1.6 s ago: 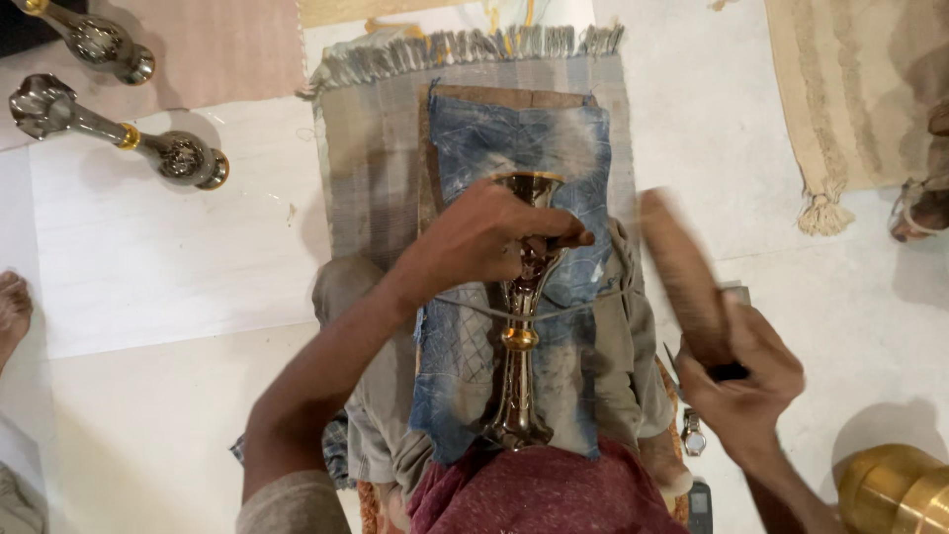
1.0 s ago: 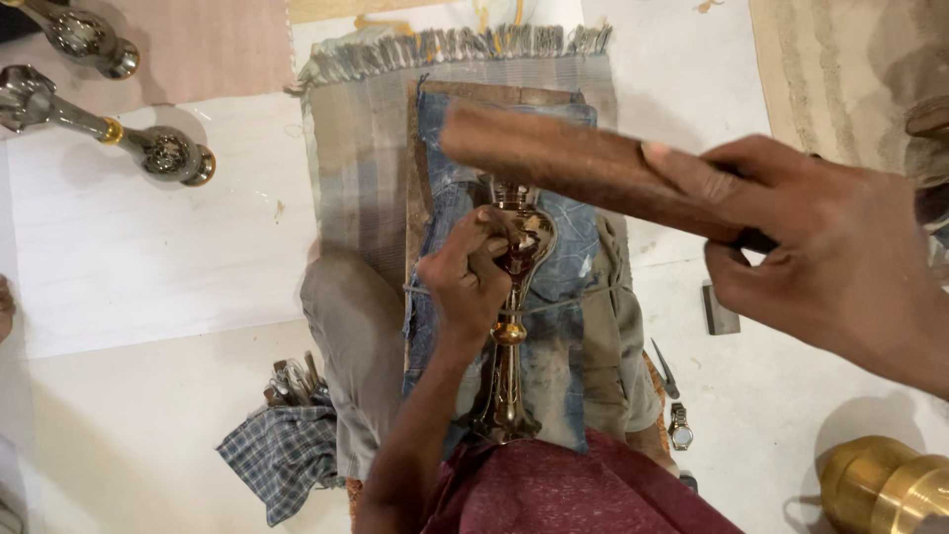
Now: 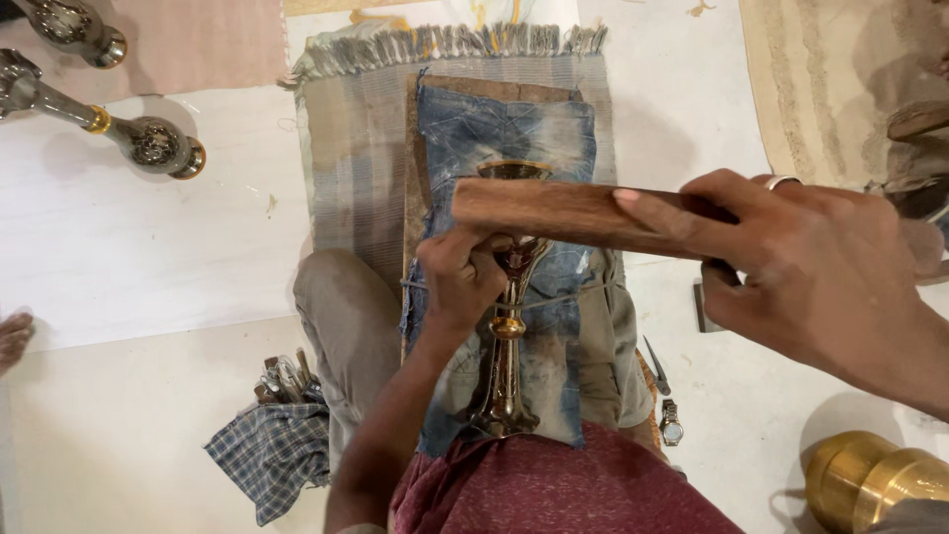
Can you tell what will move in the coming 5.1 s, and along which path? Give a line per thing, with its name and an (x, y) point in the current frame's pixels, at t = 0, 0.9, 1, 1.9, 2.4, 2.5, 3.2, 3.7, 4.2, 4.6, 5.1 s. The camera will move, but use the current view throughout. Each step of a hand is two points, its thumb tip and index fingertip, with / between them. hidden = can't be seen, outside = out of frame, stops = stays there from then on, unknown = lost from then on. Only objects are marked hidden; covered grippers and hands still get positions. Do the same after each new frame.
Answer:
long wooden striking stick: (682, 225) (668, 379) (639, 364) (664, 289) (656, 234) (643, 210) (642, 205) (625, 260) (657, 351) (640, 338) (632, 270)
small metal engraving chisel: hidden (557, 278) (547, 253) (535, 230) (500, 223) (499, 222) hidden hidden (548, 283) (509, 215) (524, 224)
left hand: (480, 233)/(502, 219) (545, 247)/(578, 272) (548, 248)/(566, 256) (508, 234)/(551, 224) (484, 228)/(516, 201) (481, 224)/(503, 202) (474, 241)/(487, 222) (496, 260)/(514, 253) (537, 249)/(569, 275) (515, 225)/(521, 204) (487, 224)/(525, 204)
right hand: (707, 250)/(646, 195) (660, 380)/(691, 356) (631, 397)/(657, 363) (672, 334)/(691, 281) (695, 287)/(678, 216) (706, 263)/(665, 203) (666, 247)/(536, 188) (677, 279)/(639, 247) (661, 364)/(667, 336) (613, 383)/(653, 333) (648, 326)/(661, 261)

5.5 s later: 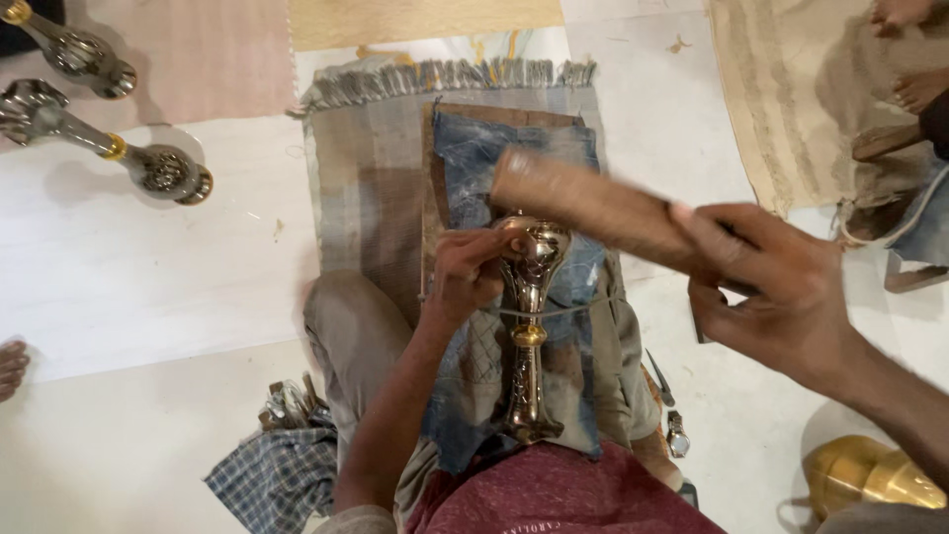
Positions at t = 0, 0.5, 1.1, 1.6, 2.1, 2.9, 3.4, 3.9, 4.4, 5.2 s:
long wooden striking stick: (641, 224) (671, 219) (661, 202) (633, 211) (640, 234) (637, 296) (631, 368) (609, 281) (628, 240) (628, 208)
small metal engraving chisel: (512, 243) hidden hidden hidden hidden hidden (557, 311) (492, 253) hidden hidden
left hand: (493, 247)/(520, 234) (484, 243)/(504, 231) (483, 259)/(484, 247) (486, 258)/(490, 245) (492, 276)/(498, 260) (512, 279)/(545, 263) (554, 292)/(569, 301) (491, 248)/(501, 242) (486, 257)/(495, 249) (485, 261)/(490, 242)
right hand: (703, 270)/(665, 225) (690, 247)/(591, 197) (672, 252)/(551, 198) (625, 250)/(513, 222) (638, 256)/(532, 229) (677, 341)/(664, 293) (645, 384)/(665, 369) (607, 330)/(627, 274) (651, 261)/(560, 231) (654, 248)/(536, 202)

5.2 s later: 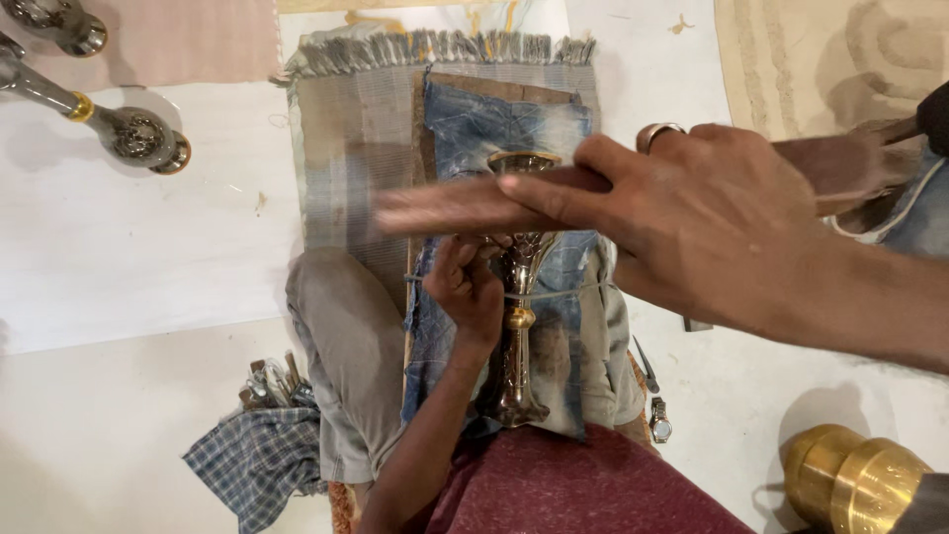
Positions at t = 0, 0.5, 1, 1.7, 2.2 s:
long wooden striking stick: (623, 190) (610, 184) (617, 203) (580, 221) (665, 227)
left hand: (474, 242)/(480, 222) (480, 241)/(483, 230) (487, 251)/(492, 238) (475, 270)/(481, 251) (486, 259)/(496, 248)
right hand: (648, 232)/(528, 180) (602, 226)/(486, 194) (644, 248)/(532, 182) (615, 261)/(499, 213) (666, 237)/(577, 206)

